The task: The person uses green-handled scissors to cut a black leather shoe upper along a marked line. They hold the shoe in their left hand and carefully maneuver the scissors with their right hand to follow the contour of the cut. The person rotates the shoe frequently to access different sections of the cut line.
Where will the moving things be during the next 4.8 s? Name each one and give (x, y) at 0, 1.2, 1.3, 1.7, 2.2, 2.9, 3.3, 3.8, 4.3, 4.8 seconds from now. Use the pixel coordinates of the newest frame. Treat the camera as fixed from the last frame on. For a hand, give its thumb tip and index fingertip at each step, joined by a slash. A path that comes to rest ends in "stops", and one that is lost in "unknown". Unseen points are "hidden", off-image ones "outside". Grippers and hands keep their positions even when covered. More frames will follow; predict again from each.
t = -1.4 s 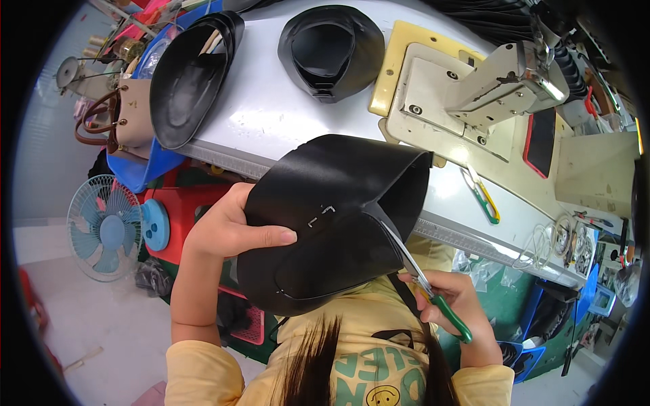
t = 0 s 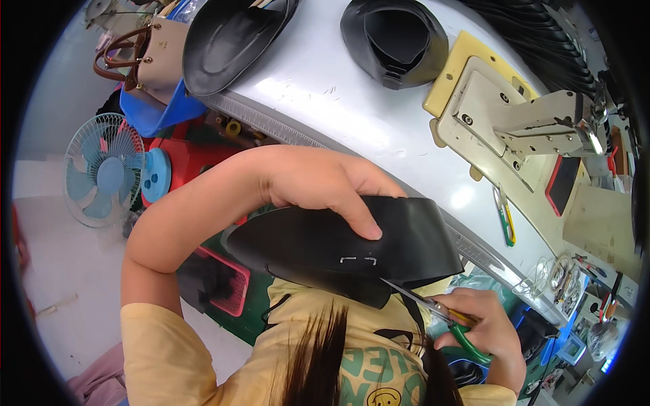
green and yellow handled scissors: (439, 310) (422, 312) (419, 318) (430, 323) (461, 279) (435, 256) (448, 252) (459, 263) (503, 242) (488, 245)
black leather shoe upper: (343, 249) (328, 245) (327, 249) (380, 259) (369, 169) (393, 188) (411, 186) (430, 196) (260, 194) (217, 26)
left hand: (375, 244)/(400, 235) (382, 260)/(388, 262) (384, 271)/(381, 272) (376, 282)/(346, 261) (347, 201)/(375, 147) (385, 215)/(396, 172) (409, 232)/(427, 195) (421, 251)/(445, 215) (204, 142)/(234, 116) outside
right hand: (430, 351)/(431, 302) (414, 345)/(417, 304) (410, 348)/(415, 309) (426, 346)/(431, 310) (432, 308)/(462, 250) (404, 283)/(437, 227) (411, 282)/(457, 223) (419, 289)/(465, 236) (476, 256)/(498, 219) (458, 260)/(481, 224)

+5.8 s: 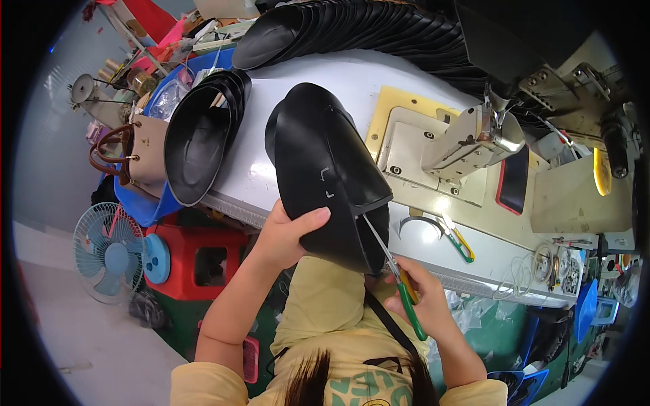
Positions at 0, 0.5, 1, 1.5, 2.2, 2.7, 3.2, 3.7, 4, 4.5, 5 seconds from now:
green and yellow handled scissors: (397, 274) (412, 286) (415, 289) (418, 294) (417, 302) (421, 301) (417, 308) (452, 283) (427, 288) (431, 287) (436, 292)
black leather shoe upper: (327, 181) (345, 201) (350, 206) (343, 210) (341, 217) (344, 214) (343, 271) (400, 244) (403, 254) (378, 273) (378, 280)
left hand: (326, 210)/(333, 188) (358, 222)/(362, 201) (364, 223)/(368, 207) (368, 257)/(373, 229) (364, 276)/(374, 245) (338, 275)/(336, 240) (347, 292)/(375, 281) (365, 260)/(370, 246) (389, 252)/(383, 244) (397, 244)/(389, 239) (400, 243)/(395, 236)
right hand: (380, 307)/(393, 262) (393, 316)/(400, 268) (392, 312)/(401, 272) (396, 327)/(403, 278) (406, 340)/(398, 294) (399, 334)/(410, 290) (431, 323)/(419, 294) (431, 316)/(451, 259) (408, 322)/(416, 259) (411, 321)/(414, 267) (420, 325)/(416, 274)

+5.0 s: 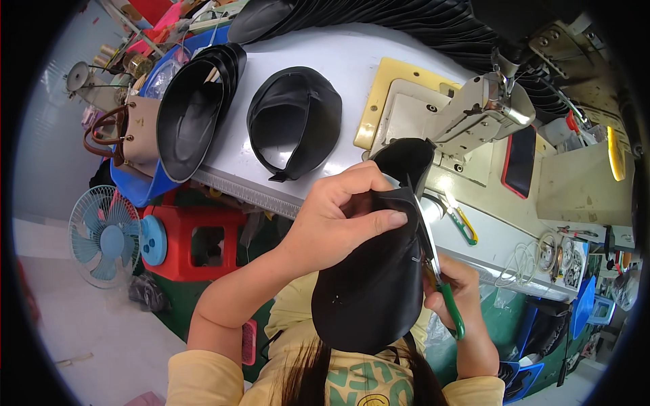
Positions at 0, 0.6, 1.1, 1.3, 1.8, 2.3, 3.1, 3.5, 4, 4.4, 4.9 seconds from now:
green and yellow handled scissors: (437, 274) (439, 280) (431, 286) (436, 288) (437, 297) (421, 301) (421, 305) (422, 307) (420, 303) (420, 302) (412, 313)
black leather shoe upper: (374, 259) (366, 247) (381, 224) (373, 227) (337, 235) (326, 245) (324, 240) (329, 238) (327, 236) (327, 228) (324, 246)
left hand: (399, 218)/(393, 210) (379, 226)/(375, 213) (381, 241)/(395, 199) (345, 197)/(344, 146) (294, 238)/(305, 194) (287, 243)/(293, 193) (291, 244)/(302, 208) (296, 245)/(309, 212) (301, 248)/(311, 218) (294, 264)/(308, 234) (313, 237)/(340, 214)
right hand: (419, 310)/(416, 254) (416, 316)/(426, 264) (411, 318)/(418, 271) (420, 323)/(420, 279) (422, 332)/(418, 285) (412, 338)/(399, 290) (412, 341)/(401, 294) (407, 340)/(399, 297) (413, 333)/(398, 293) (411, 333)/(401, 290) (404, 349)/(402, 310)

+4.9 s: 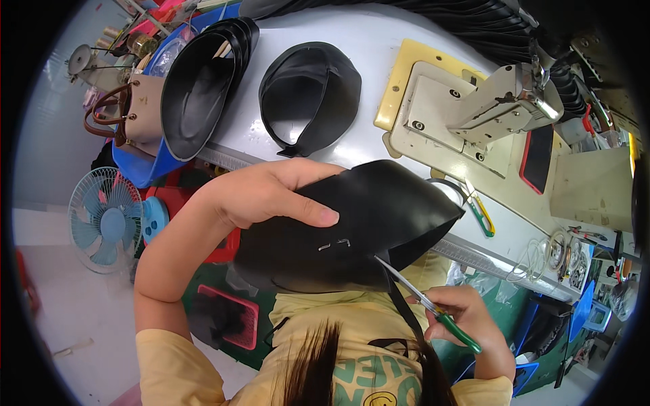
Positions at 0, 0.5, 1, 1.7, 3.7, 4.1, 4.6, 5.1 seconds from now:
green and yellow handled scissors: (429, 304) (432, 307) (421, 312) (438, 317) (483, 258) (460, 252) (442, 254) (375, 266)
black leather shoe upper: (345, 231) (324, 252) (322, 258) (317, 255) (352, 280) (165, 99) (191, 98) (191, 98)
black leather shoe upper: (310, 97) (310, 97) (310, 97) (310, 97) (310, 97) (310, 97) (311, 97) (335, 130)
left hand: (335, 222)/(362, 197) (350, 245)/(377, 232) (357, 260)/(383, 256) (326, 247)/(344, 237) (302, 236)/(333, 210) (164, 123)/(163, 95) (275, 97)/(259, 75) (281, 135)/(290, 99)
right hand: (420, 343)/(417, 301) (424, 347)/(426, 302) (415, 349)/(414, 305) (431, 350)/(432, 306) (448, 284)/(476, 235) (435, 276)/(456, 238) (418, 281)/(436, 238) (360, 306)/(368, 244)

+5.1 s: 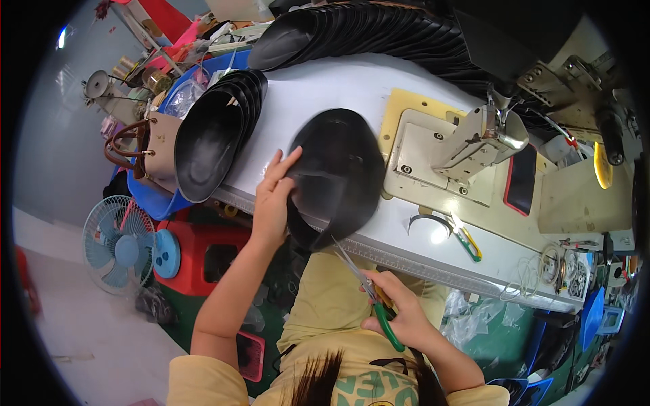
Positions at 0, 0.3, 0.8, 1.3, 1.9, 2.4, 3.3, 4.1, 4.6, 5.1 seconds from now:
green and yellow handled scissors: (371, 291) (396, 288) (412, 303) (420, 303) (423, 310) (423, 312) (415, 312) (417, 292) (433, 305) (416, 276)
black leather shoe upper: (335, 178) (367, 202) (352, 207) (360, 225) (358, 228) (357, 233) (342, 234) (362, 219) (384, 209) (384, 235)
left hand: (290, 182)/(297, 151) (327, 220)/(325, 180) (357, 255)/(364, 231) (376, 248)/(377, 231) (377, 259)/(376, 237) (377, 262)/(377, 239) (370, 286)/(374, 260) (345, 264)/(354, 259) (331, 230)/(320, 221) (373, 242)/(369, 236)
right hand: (359, 326)/(364, 273) (378, 319)/(390, 271) (395, 335)/(406, 285) (404, 329)/(408, 285) (408, 339)/(406, 296) (406, 337)/(406, 296) (396, 346)/(401, 299) (421, 309)/(421, 271) (404, 325)/(429, 269) (398, 303)/(411, 248)

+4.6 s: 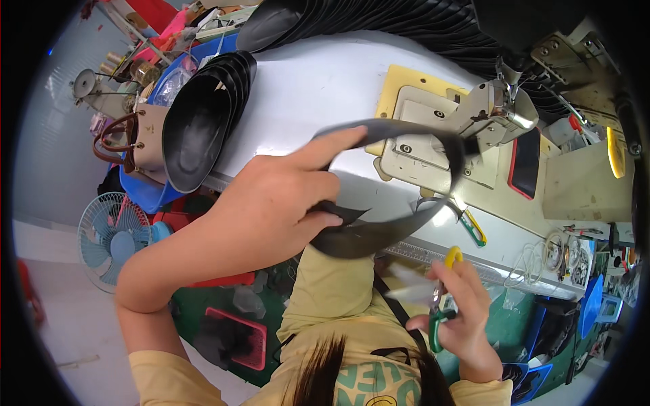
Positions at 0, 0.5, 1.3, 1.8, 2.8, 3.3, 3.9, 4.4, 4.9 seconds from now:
green and yellow handled scissors: (437, 296) (417, 263) (429, 268) (425, 279) (420, 297) (422, 298) (419, 303) (417, 304) (406, 308)
black leather shoe upper: (381, 193) (382, 220) (386, 236) (360, 238) (325, 258) (322, 250) (329, 245) (333, 238) (326, 250)
left hand: (323, 218)/(310, 209) (370, 229)/(366, 223) (392, 217)/(387, 214) (366, 241)/(364, 228) (284, 261)/(286, 219) (282, 257)/(286, 216) (288, 258)/(296, 226) (288, 265)/(296, 240) (285, 246)/(324, 219)
right hand: (406, 317)/(432, 258) (398, 293)/(411, 234) (408, 299)/(409, 245) (411, 314)/(413, 268) (411, 333)/(400, 282) (416, 330)/(403, 289) (405, 334)/(398, 295) (404, 335)/(398, 294) (396, 340)/(392, 300)

